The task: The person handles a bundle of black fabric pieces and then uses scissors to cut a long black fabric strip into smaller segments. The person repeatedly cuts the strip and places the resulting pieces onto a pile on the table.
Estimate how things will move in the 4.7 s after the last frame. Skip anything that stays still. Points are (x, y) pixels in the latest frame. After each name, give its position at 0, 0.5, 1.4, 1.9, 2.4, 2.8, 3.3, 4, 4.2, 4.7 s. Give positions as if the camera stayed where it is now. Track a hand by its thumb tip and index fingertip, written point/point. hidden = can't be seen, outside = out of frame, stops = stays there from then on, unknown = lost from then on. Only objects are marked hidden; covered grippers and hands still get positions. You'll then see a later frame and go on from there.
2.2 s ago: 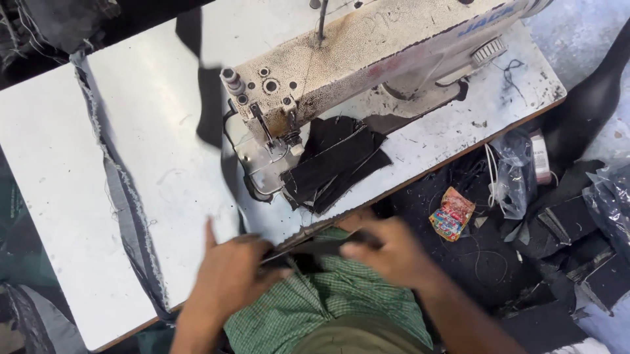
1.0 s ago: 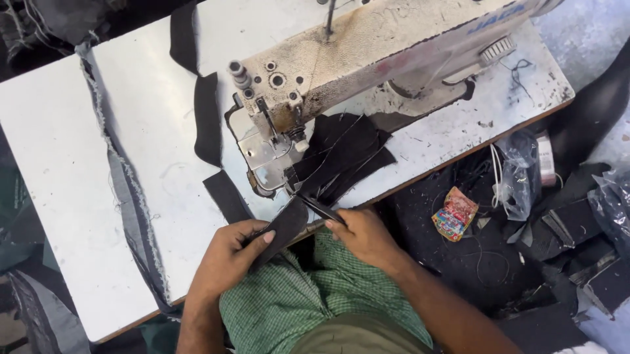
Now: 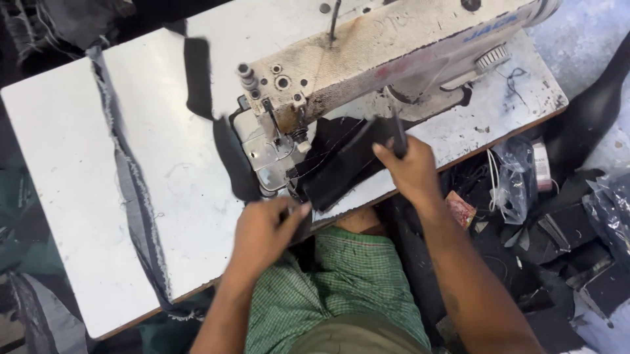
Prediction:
black scissors: (399, 143) (350, 158) (317, 207) (315, 211) (314, 210) (318, 217) (413, 160) (321, 211) (314, 206) (377, 222)
long strip of linked black fabric pieces: (238, 172) (229, 156) (232, 177) (230, 178) (230, 175) (223, 179) (223, 183) (221, 181) (218, 184) (234, 186)
left hand: (304, 211)/(297, 212) (291, 211)/(283, 212) (282, 229)/(279, 223) (282, 231)/(280, 223) (279, 231)/(276, 224) (273, 239)/(271, 232) (272, 252)/(268, 242) (274, 225)/(271, 220) (273, 228)/(270, 224) (286, 263)/(278, 248)
right hand: (377, 151)/(390, 161) (334, 165)/(346, 141) (312, 212)/(320, 223) (312, 215)/(320, 223) (309, 216)/(315, 226) (312, 225)/(315, 230) (386, 159)/(395, 173) (319, 220)/(324, 230) (305, 210)/(313, 222) (351, 230)/(360, 227)

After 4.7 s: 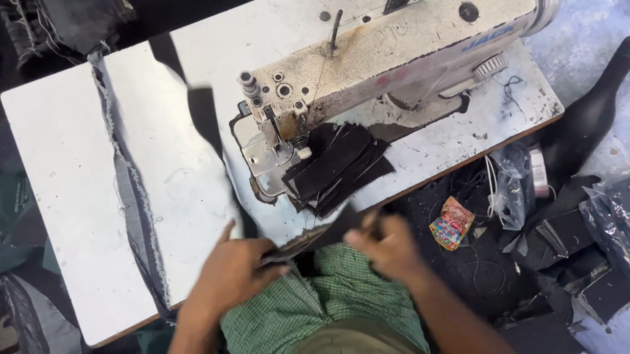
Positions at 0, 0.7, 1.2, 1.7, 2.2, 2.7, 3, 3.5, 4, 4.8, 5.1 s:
black scissors: (377, 228) (366, 226) (319, 218) (325, 217) (403, 157) (330, 218) (316, 216) (313, 210) (346, 240) (385, 180) (324, 224)
long strip of linked black fabric pieces: (234, 192) (226, 189) (224, 188) (224, 191) (205, 184) (221, 183) (221, 182) (219, 181) (237, 189) (223, 170) (223, 170)
left hand: (286, 269)/(278, 254) (271, 234)/(268, 228) (275, 237)/(272, 230) (276, 245)/(272, 241) (269, 250)/(265, 246) (271, 236)/(269, 231) (271, 235)/(269, 230) (270, 238)/(268, 234) (297, 249)/(291, 246) (274, 230)/(272, 225) (275, 232)/(273, 226)
right hand: (351, 236)/(360, 233) (359, 208)/(344, 206) (314, 221)/(318, 229) (316, 226)/(319, 228) (380, 156)/(390, 169) (336, 228)/(335, 236) (313, 226)/(310, 229) (307, 214)/(314, 228) (327, 261)/(325, 246) (382, 187)/(374, 178) (326, 236)/(328, 241)

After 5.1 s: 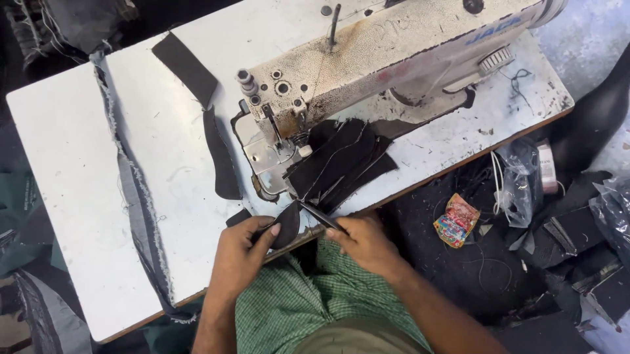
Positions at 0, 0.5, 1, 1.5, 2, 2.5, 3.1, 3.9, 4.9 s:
black scissors: (327, 220) (318, 212) (334, 216) (341, 208) (343, 169) (395, 235) (357, 245) (342, 244) (408, 143)
long strip of linked black fabric pieces: (224, 167) (226, 166) (242, 151) (236, 149) (234, 143) (217, 164) (239, 149) (221, 152) (224, 187)
left hand: (277, 229)/(275, 223) (287, 235)/(283, 230) (346, 223)/(322, 213) (307, 178)/(300, 184) (309, 183)/(290, 188) (283, 225)/(274, 223) (313, 248)/(297, 249) (269, 271)/(272, 239) (290, 225)/(287, 219)
right hand: (328, 233)/(332, 238) (314, 217)/(326, 223) (337, 219)/(331, 207) (335, 219)/(345, 222) (335, 179)/(341, 148) (383, 205)/(376, 202) (332, 258)/(332, 255) (325, 259)/(321, 245) (395, 136)/(392, 136)

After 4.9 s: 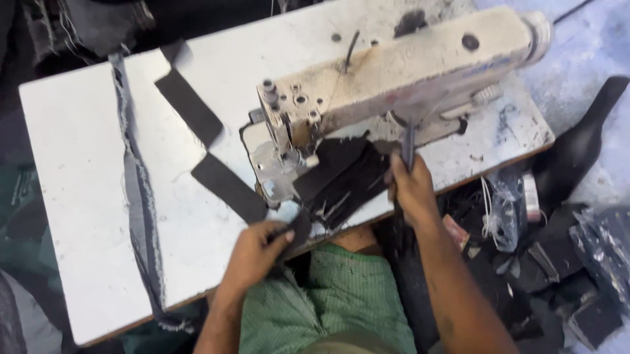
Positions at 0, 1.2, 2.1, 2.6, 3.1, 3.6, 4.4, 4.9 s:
black scissors: (407, 162) (333, 242) (373, 188) (328, 229) (322, 216) (315, 201) (388, 150) (363, 243)
long strip of linked black fabric pieces: (229, 189) (232, 191) (241, 183) (243, 184) (249, 179) (255, 175) (253, 157) (262, 177)
left hand: (290, 231)/(288, 226) (289, 262)/(287, 258) (284, 238)/(283, 234) (282, 243)/(282, 236) (313, 248)/(292, 208) (309, 227)/(309, 225) (308, 199)/(307, 207) (317, 255)/(310, 259)
right hand: (395, 155)/(392, 155) (324, 254)/(328, 253) (376, 202)/(367, 202) (326, 237)/(331, 246) (322, 222)/(329, 230) (314, 206)/(322, 218) (367, 157)/(383, 161) (342, 260)/(341, 240)

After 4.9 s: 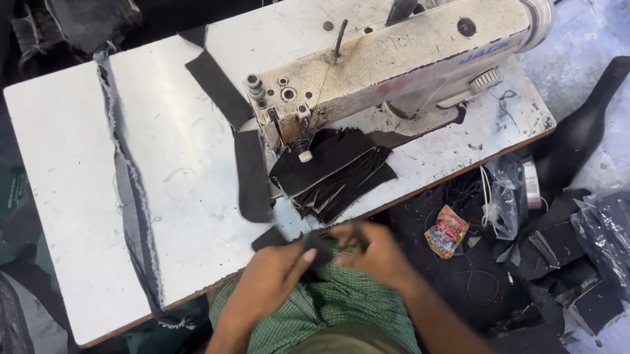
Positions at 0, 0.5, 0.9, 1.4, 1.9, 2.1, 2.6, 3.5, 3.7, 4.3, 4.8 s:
black scissors: (359, 239) (399, 152) (395, 233) (328, 221) (334, 237) (373, 247) (402, 159) (318, 218) (317, 217) (422, 224) (388, 174)
long strip of linked black fabric pieces: (253, 177) (188, 165) (194, 230) (195, 232) (202, 232) (237, 222) (210, 191) (212, 185) (212, 186) (216, 214) (243, 209)
left hand: (312, 254)/(306, 258) (259, 264)/(253, 264) (271, 249)/(272, 241) (270, 252)/(272, 241) (274, 267)/(277, 258) (302, 291)/(298, 274) (263, 239)/(263, 232) (261, 248)/(264, 240) (259, 249)/(262, 242) (263, 269)/(260, 256) (269, 254)/(269, 242)
right hand: (339, 257)/(337, 237) (369, 158)/(385, 160) (401, 193)/(382, 193) (328, 233)/(337, 244) (328, 248)/(330, 249) (347, 255)/(362, 263) (385, 154)/(384, 158) (315, 223)/(323, 231) (314, 225)/(325, 235) (387, 227)/(400, 240) (389, 180)/(387, 179)

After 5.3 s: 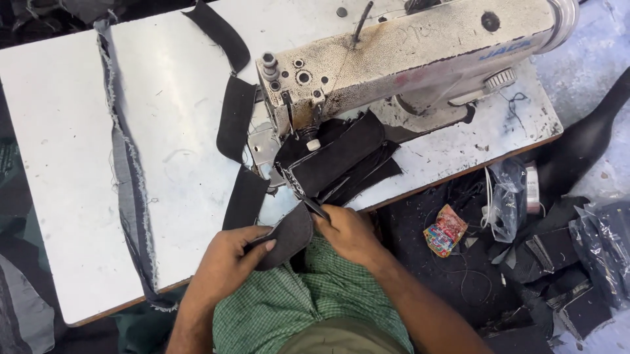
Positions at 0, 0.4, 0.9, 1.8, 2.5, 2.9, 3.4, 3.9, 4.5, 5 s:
black scissors: (317, 208) (352, 248) (401, 138) (312, 201) (439, 188) (377, 214) (434, 175) (370, 181) (317, 201) (327, 236)
long strip of linked black fabric pieces: (246, 197) (259, 197) (207, 197) (212, 194) (200, 205) (222, 214) (215, 218) (214, 166) stops
left hand: (272, 246)/(274, 233) (303, 278)/(301, 265) (272, 230)/(269, 222) (264, 227)/(270, 229) (264, 265)/(258, 257) (281, 268)/(290, 252) (270, 259)/(270, 247) (268, 212)/(266, 204) (270, 217)/(268, 207) (278, 244)/(278, 233)
right hand: (316, 218)/(320, 229) (333, 263)/(336, 263) (385, 139)/(391, 150) (308, 208)/(313, 221) (408, 183)/(410, 193) (355, 234)/(355, 221) (398, 188)/(406, 179) (379, 186)/(372, 200) (312, 210)/(315, 219) (309, 245)/(313, 241)

